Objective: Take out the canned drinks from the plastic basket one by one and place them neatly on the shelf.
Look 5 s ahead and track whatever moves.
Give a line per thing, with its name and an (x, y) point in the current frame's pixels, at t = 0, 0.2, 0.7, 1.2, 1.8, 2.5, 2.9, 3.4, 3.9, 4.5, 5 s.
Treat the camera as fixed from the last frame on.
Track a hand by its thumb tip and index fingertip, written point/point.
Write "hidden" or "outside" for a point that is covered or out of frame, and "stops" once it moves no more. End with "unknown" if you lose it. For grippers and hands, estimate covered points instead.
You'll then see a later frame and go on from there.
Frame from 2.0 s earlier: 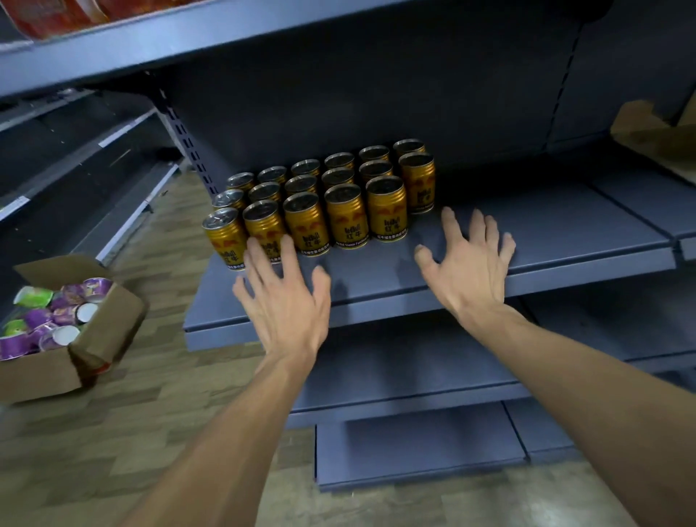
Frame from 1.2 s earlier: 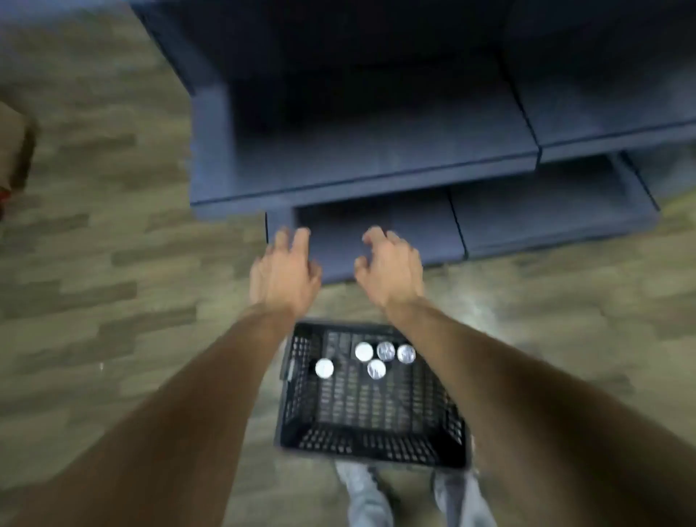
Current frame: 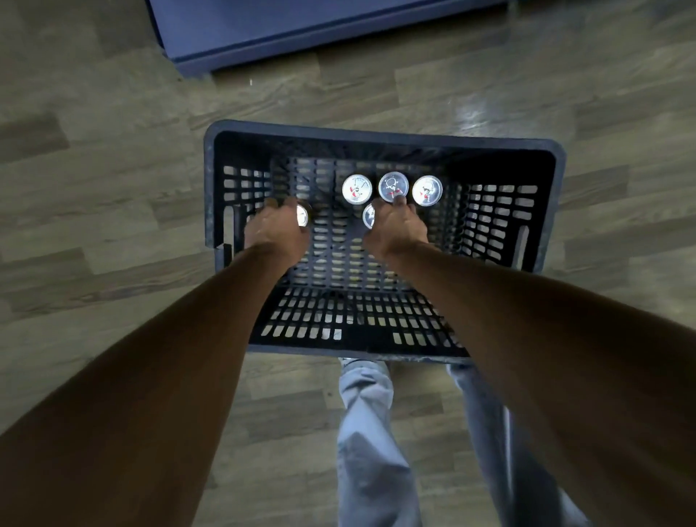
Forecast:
gold Red Bull can: (371, 215) (370, 219) (368, 206) (365, 190) hidden hidden hidden hidden hidden hidden hidden
left hand: (305, 226)/(292, 208) (311, 228)/(300, 210) (316, 240)/(311, 223) (321, 217)/(313, 202) unknown
right hand: (377, 226)/(379, 208) (370, 238)/(375, 219) (366, 230)/(366, 219) (354, 206)/(348, 191) unknown

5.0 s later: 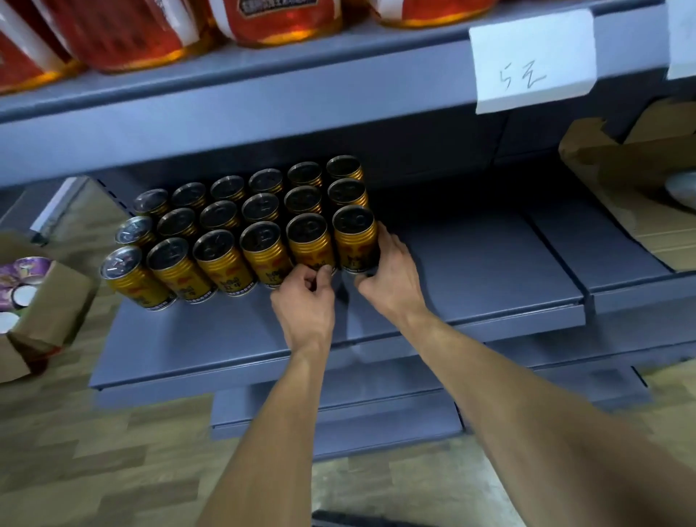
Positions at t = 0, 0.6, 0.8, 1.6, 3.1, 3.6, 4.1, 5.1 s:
gold Red Bull can: outside outside outside outside outside hidden hidden (389, 266)
left hand: (323, 264)/(321, 285) (334, 446)/(338, 452) (320, 488)/(313, 478) outside outside unknown
right hand: (361, 274)/(372, 226) (358, 427)/(354, 416) (359, 488)/(359, 462) outside outside unknown

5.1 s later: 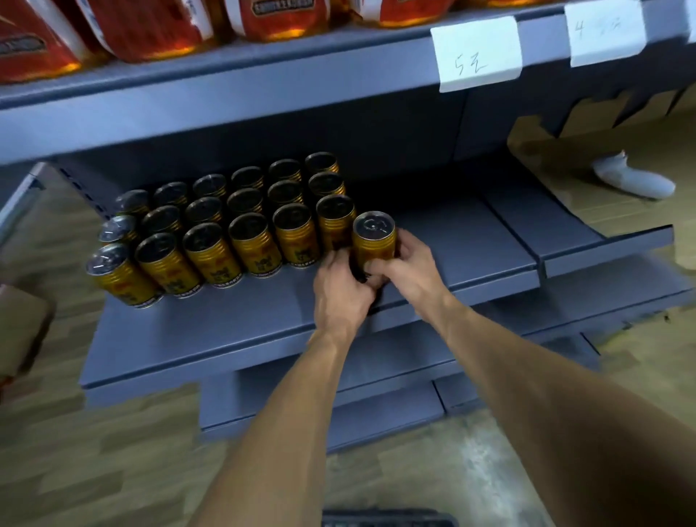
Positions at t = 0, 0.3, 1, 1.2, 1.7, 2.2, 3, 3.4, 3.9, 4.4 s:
gold Red Bull can: (374, 243) (373, 241) (380, 246) (385, 224) (374, 174) (366, 166) (363, 176) (363, 176) (358, 171) (368, 181)
left hand: (381, 271)/(359, 257) (376, 273)/(361, 262) (373, 276)/(361, 271) (371, 254)/(365, 253) (370, 206)/(365, 201) (384, 217)/(386, 204) (347, 375)/(349, 356) (278, 238)/(234, 206) (297, 236)/(265, 207) (319, 335)/(289, 298)
right hand: (365, 267)/(371, 238) (401, 269)/(386, 239) (397, 264)/(380, 255) (406, 233)/(397, 231) (382, 190)/(379, 184) (370, 181)/(367, 168) (382, 216)/(394, 192) (373, 189)/(378, 175) (361, 186)/(380, 166) (362, 258)/(367, 219)

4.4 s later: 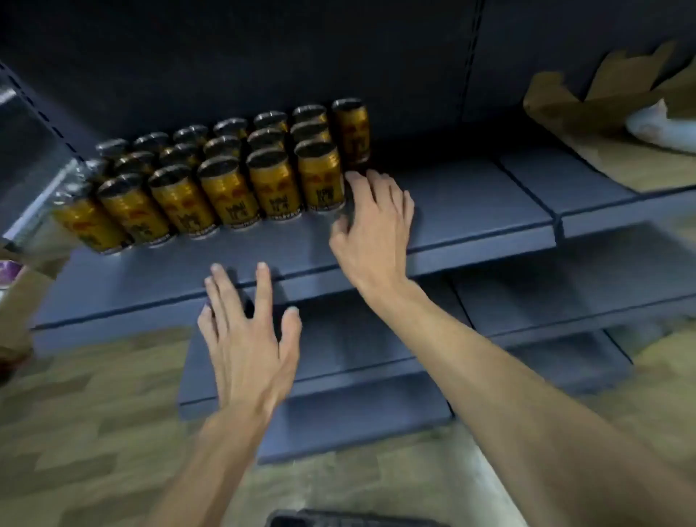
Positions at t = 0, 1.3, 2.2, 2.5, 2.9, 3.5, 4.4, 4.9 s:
gold Red Bull can: hidden hidden outside outside outside outside (376, 183) (384, 138)
left hand: (288, 306)/(258, 263) outside outside outside outside outside (354, 231)/(349, 201) (379, 199)/(376, 196)
right hand: (345, 222)/(353, 178) outside outside outside outside outside (359, 189)/(382, 176) (388, 147)/(384, 145)

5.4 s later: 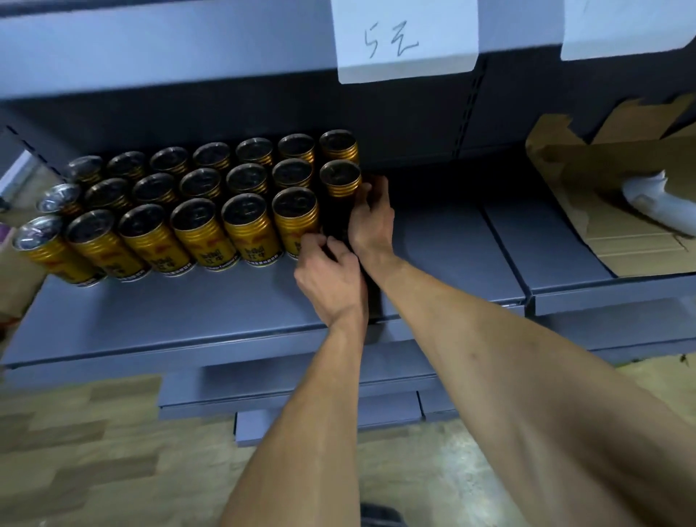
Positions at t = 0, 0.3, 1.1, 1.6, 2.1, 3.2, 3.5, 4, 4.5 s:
left hand: (327, 241)/(326, 241) (329, 246)/(328, 243) (227, 279)/(226, 298) (224, 276)/(182, 270) (224, 271)/(197, 278) (260, 357)/(233, 318) (251, 494)/(236, 453) outside outside
right hand: (368, 186)/(359, 184) (363, 212)/(355, 200) (336, 221)/(361, 201) (339, 232)/(367, 208) (346, 211)/(359, 194) (330, 335)/(327, 290) (310, 496)/(307, 451) outside outside

